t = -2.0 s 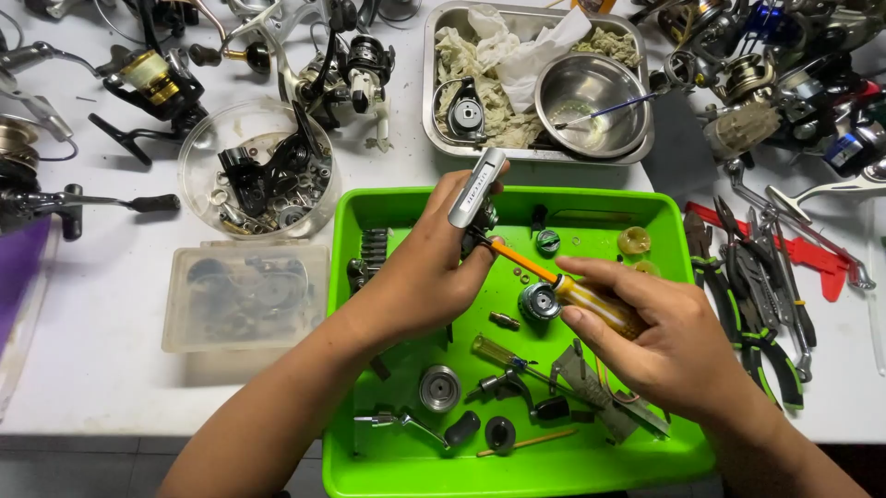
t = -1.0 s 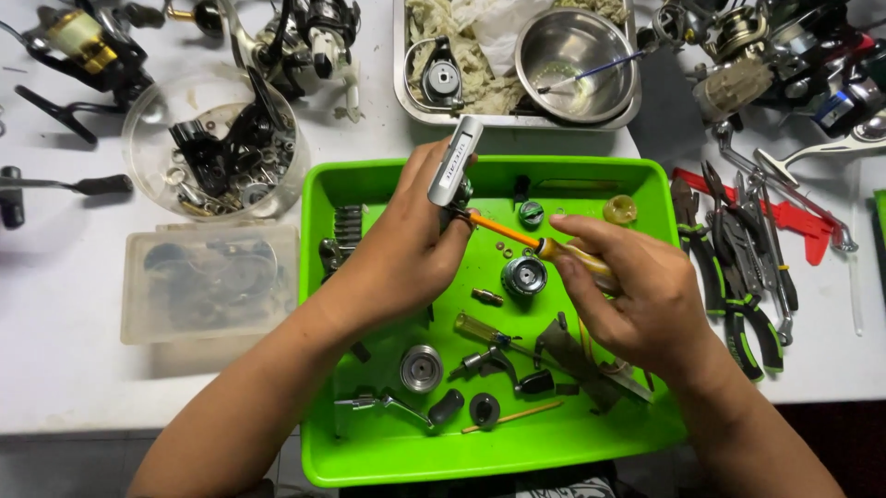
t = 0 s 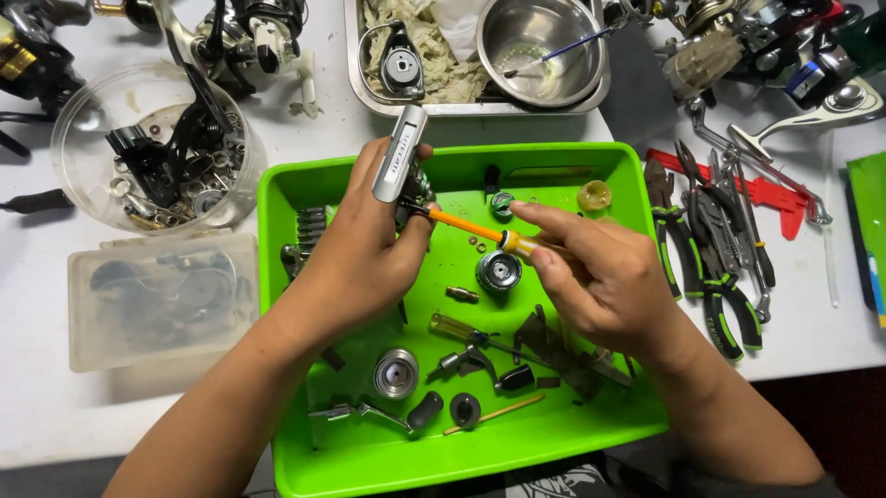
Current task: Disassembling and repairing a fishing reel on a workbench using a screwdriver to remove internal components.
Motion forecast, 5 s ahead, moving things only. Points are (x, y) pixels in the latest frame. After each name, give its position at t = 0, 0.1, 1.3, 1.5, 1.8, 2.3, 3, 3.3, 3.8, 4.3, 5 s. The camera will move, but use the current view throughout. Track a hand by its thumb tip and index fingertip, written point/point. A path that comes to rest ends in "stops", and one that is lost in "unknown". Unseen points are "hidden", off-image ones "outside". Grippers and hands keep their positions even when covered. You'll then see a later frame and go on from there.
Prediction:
dark gray fishing reel body with labeled foot: (406, 180) (405, 180) (411, 181) (413, 183) (412, 181) (417, 187) (419, 186) (419, 187) (383, 166) (378, 167) (401, 182)
screwdriver with orange shaft and yellow handle: (514, 243) (513, 241) (517, 241) (519, 239) (516, 241) (519, 242) (519, 246) (520, 243) (554, 224) (542, 230) (570, 218)
left hand: (417, 217)/(430, 154) (416, 216)/(431, 154) (419, 218)/(433, 146) (422, 217)/(431, 133) (422, 214)/(432, 150) (425, 215)/(424, 122) (421, 212)/(419, 115) (421, 215)/(421, 116) (433, 201)/(431, 122) (424, 204)/(434, 124) (431, 229)/(456, 154)
right hand: (540, 254)/(517, 210) (525, 257)/(524, 215) (523, 272)/(538, 199) (538, 265)/(547, 202) (530, 265)/(534, 212) (523, 269)/(529, 202) (533, 269)/(529, 211) (528, 265)/(521, 224) (560, 241)/(558, 211) (551, 247)/(546, 217) (583, 231)/(580, 209)

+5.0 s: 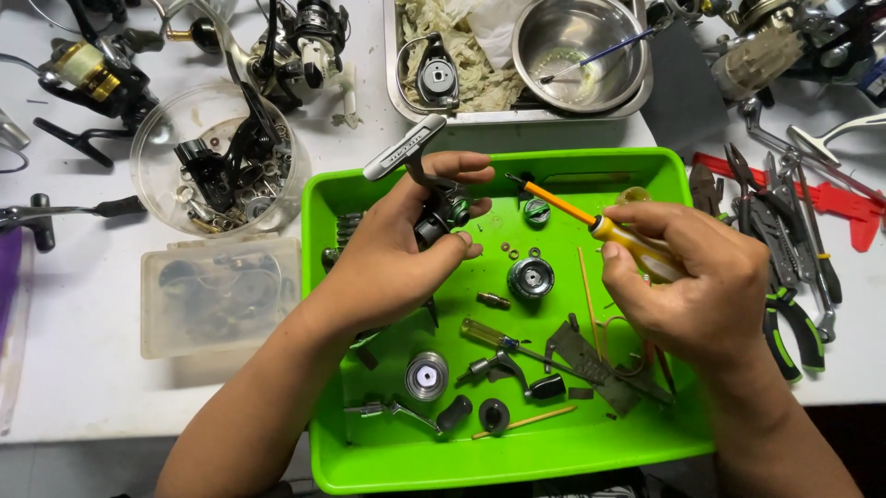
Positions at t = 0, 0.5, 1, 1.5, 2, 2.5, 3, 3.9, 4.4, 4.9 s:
dark gray fishing reel body with labeled foot: (433, 192) (422, 178) (433, 189) (435, 193) (457, 224) (457, 237) (454, 240) (456, 227) (449, 218) (455, 215)
screwdriver with orange shaft and yellow handle: (604, 228) (578, 249) (575, 246) (574, 249) (567, 249) (568, 253) (569, 254) (565, 247) (564, 239) (558, 241)
left hand: (461, 239)/(487, 166) (460, 219)/(473, 146) (469, 228)/(481, 150) (472, 232)/(486, 150) (464, 242)/(497, 182) (465, 254)/(502, 196) (464, 255)/(499, 200) (466, 250)/(494, 194) (461, 246)/(486, 189) (462, 243)/(483, 185)
right hand: (616, 242)/(614, 219) (588, 265)/(584, 240) (582, 261)/(580, 233) (581, 265)/(578, 237) (569, 270)/(563, 232) (563, 267)/(557, 238) (545, 270)/(561, 232) (566, 258)/(563, 244) (557, 254)/(566, 218) (559, 264)/(555, 222)

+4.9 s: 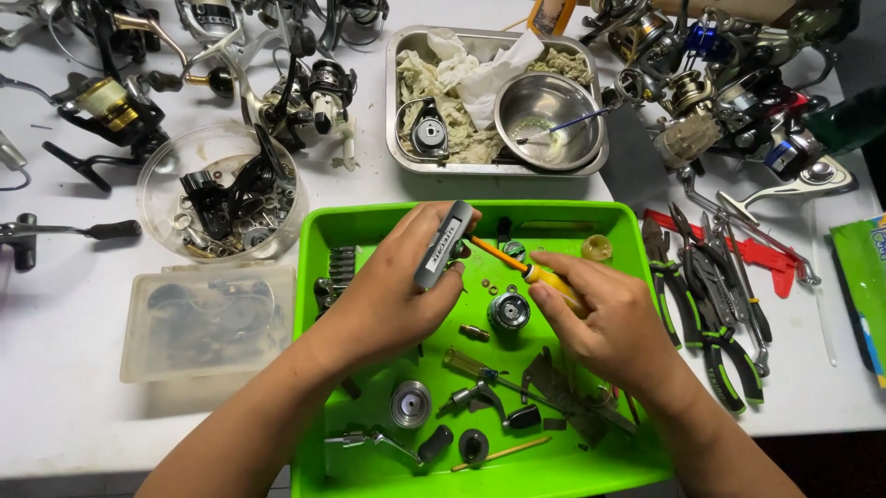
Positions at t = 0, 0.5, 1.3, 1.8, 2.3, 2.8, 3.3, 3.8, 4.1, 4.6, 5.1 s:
dark gray fishing reel body with labeled foot: (447, 246) (445, 247) (444, 246) (436, 243) (434, 240) (436, 243) (436, 245) (435, 241) (439, 240) (432, 237) (416, 225)
right hand: (535, 294)/(531, 258) (537, 289)/(548, 265) (531, 294)/(538, 262) (546, 288)/(539, 269) (534, 294)/(542, 258) (559, 285)/(553, 246) (542, 293)/(549, 262) (549, 294)/(543, 252) (550, 292)/(552, 237) (555, 295)/(563, 234) (545, 289)/(540, 257)

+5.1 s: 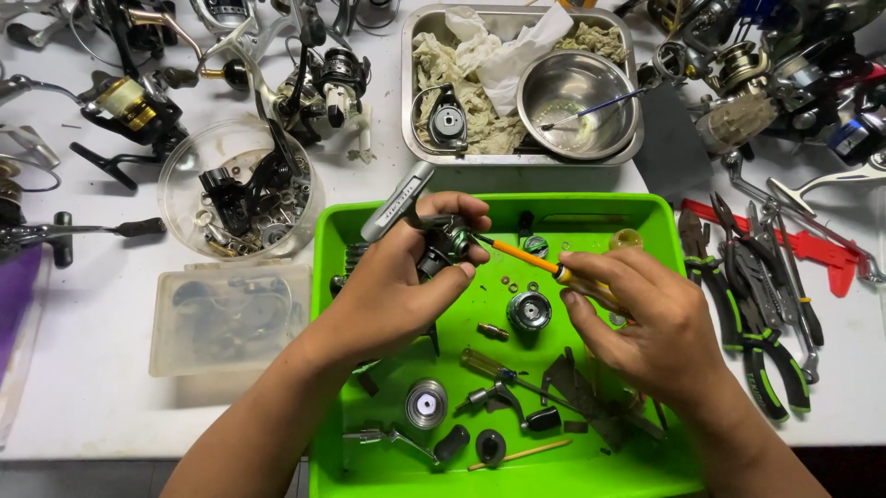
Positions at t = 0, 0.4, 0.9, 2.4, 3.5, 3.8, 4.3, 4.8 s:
dark gray fishing reel body with labeled foot: (429, 228) (417, 212) (427, 215) (471, 266) (462, 265) (450, 258) (455, 261) (488, 233)
screwdriver with orange shaft and yellow handle: (565, 274) (574, 276) (547, 291) (545, 298) (548, 297) (550, 294) (556, 298) (584, 290)
left hand: (468, 265)/(484, 216) (455, 251)/(470, 202) (447, 223)/(473, 202) (465, 259)/(496, 231) (475, 263)/(491, 225) (477, 257)/(493, 227) (481, 258)/(494, 227) (519, 238)/(532, 210)
right hand: (567, 294)/(563, 260) (576, 296)/(571, 262) (549, 313)/(544, 274) (555, 303)/(530, 293) (546, 308)/(543, 292) (544, 303)/(548, 284) (542, 313)/(554, 286) (569, 302)/(585, 275)

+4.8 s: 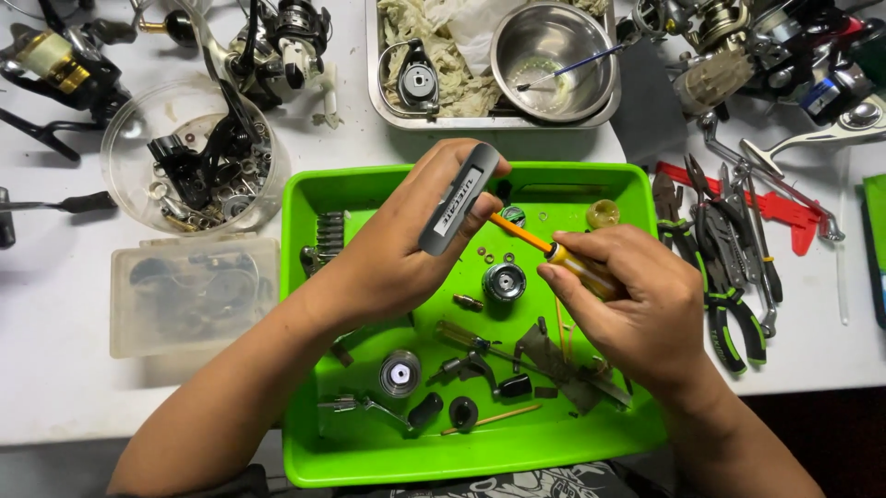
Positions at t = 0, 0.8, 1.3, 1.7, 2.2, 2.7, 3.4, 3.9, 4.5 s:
dark gray fishing reel body with labeled foot: (458, 198) (502, 177) (489, 222) (472, 229) (458, 220) (447, 207) (447, 206) (452, 210) (454, 218)
screwdriver with orange shaft and yellow handle: (558, 255) (586, 244) (569, 270) (553, 269) stops
left hand: (489, 202)/(504, 173) (527, 185)/(542, 161) (504, 223)/(515, 184) (480, 228)/(495, 194) (477, 217)/(486, 194) (478, 207)/(489, 191) (479, 211)/(490, 195) (480, 214)/(491, 197) (485, 216)/(497, 199)
right hand: (543, 267)/(559, 239) (574, 258)/(587, 234) (560, 285)/(566, 256) (547, 282)/(555, 258) (539, 286)/(548, 239) (555, 279)/(553, 242) (560, 282)/(557, 243) (551, 303)/(562, 231) (559, 301)/(569, 226)

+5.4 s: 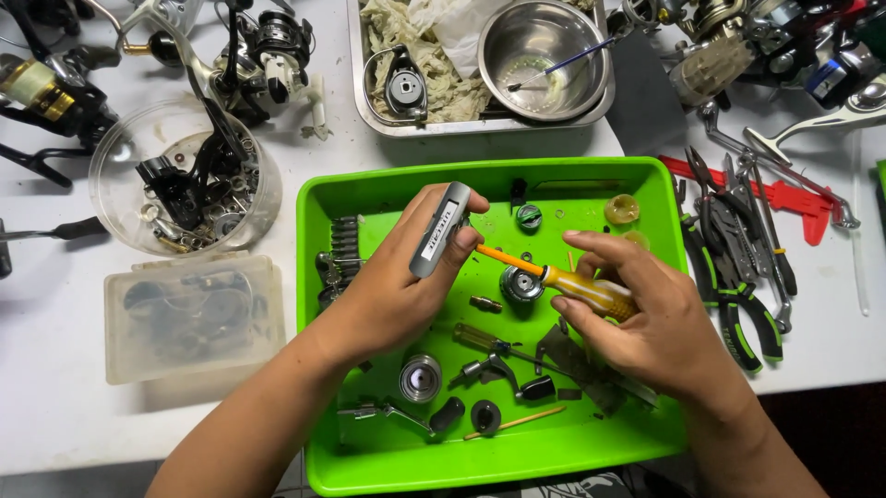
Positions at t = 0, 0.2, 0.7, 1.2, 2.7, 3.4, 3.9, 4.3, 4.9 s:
dark gray fishing reel body with labeled foot: (442, 230) (443, 229) (439, 220) (433, 219) (432, 223) (428, 221) (427, 217) (417, 208) (406, 196)
screwdriver with orange shaft and yellow handle: (551, 277) (553, 279) (553, 276) (555, 278) (553, 277) (552, 279) (557, 282) (591, 273) (592, 300)
left hand: (469, 230)/(486, 211) (471, 230)/(486, 214) (473, 227)/(484, 209) (472, 227)/(488, 208) (470, 228)/(483, 205) (470, 228)/(485, 208) (464, 228)/(485, 205) (439, 211)/(463, 190) (424, 205)/(449, 174)
right hand: (563, 310)/(569, 243) (565, 302)/(564, 240) (560, 312)/(577, 236) (561, 300)/(562, 253) (562, 299)/(566, 266) (558, 303)/(559, 262) (580, 297)/(562, 279) (603, 292)/(591, 260) (586, 333)/(589, 282)

